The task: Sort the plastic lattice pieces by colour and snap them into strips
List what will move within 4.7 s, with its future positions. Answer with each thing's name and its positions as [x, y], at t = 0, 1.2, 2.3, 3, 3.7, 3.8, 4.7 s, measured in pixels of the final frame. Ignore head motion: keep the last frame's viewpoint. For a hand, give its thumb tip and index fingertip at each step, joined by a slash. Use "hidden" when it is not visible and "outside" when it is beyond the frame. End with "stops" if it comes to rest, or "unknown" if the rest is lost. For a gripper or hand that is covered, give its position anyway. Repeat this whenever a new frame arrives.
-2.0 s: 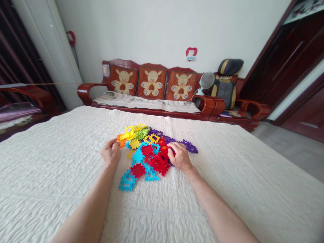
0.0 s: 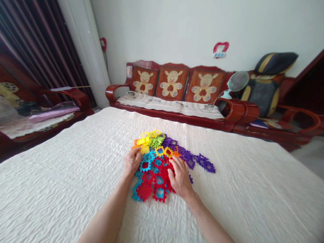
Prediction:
bunch of purple lattice pieces: [171, 144] [166, 143] [170, 146] [192, 156] [190, 153] stops
green lattice piece: hidden hidden [162, 139] [186, 147] [181, 146] stops
right hand: [170, 169]/[169, 160] [168, 151]/[165, 138] [162, 144]/[160, 129] [186, 149]/[184, 147] [159, 151]/[155, 151] [158, 152]/[155, 152] [192, 144]/[192, 140]

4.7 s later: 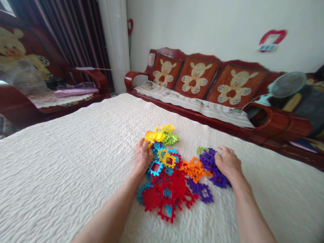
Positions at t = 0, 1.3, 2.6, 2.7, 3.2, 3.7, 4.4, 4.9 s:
purple window lattice pieces: [201, 191] [201, 191] [188, 179] [189, 178] [189, 178] [214, 168] hidden hidden
bunch of orange lattice pieces: [195, 169] [195, 169] [195, 169] [195, 169] [195, 169] [195, 169] [179, 153] [179, 151]
right hand: [218, 152]/[217, 147] [197, 146]/[197, 147] [195, 186]/[186, 172] [194, 184]/[186, 173] [191, 183]/[186, 170] [211, 171]/[210, 158] [184, 164]/[182, 150] [165, 217]/[171, 187]

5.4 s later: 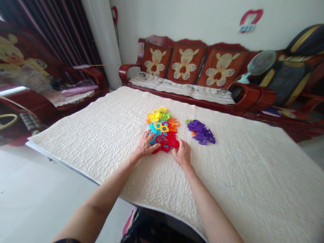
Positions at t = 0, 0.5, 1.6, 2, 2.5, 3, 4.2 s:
pile of red and blue lattice pieces: [163, 140] [165, 138] [161, 134] [164, 137] [168, 133] [171, 131] [171, 131]
left hand: [159, 144]/[156, 134] [161, 143]/[161, 140] [161, 146]/[159, 131] [164, 148]/[163, 137] [162, 132]/[164, 128] [180, 122]/[185, 118] [180, 119]/[184, 118]
right hand: [174, 148]/[177, 139] [178, 143]/[178, 139] [164, 142]/[163, 136] [170, 145]/[167, 136] [177, 143]/[174, 137] [188, 142]/[184, 140] [188, 141]/[184, 140]

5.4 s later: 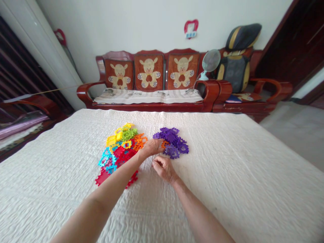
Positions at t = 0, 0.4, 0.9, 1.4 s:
orange lattice piece: [165, 144] [163, 145] [164, 145] [157, 144]
left hand: [164, 148]/[164, 141] [163, 149]/[162, 143] [164, 150]/[163, 143] [156, 149]/[152, 142]

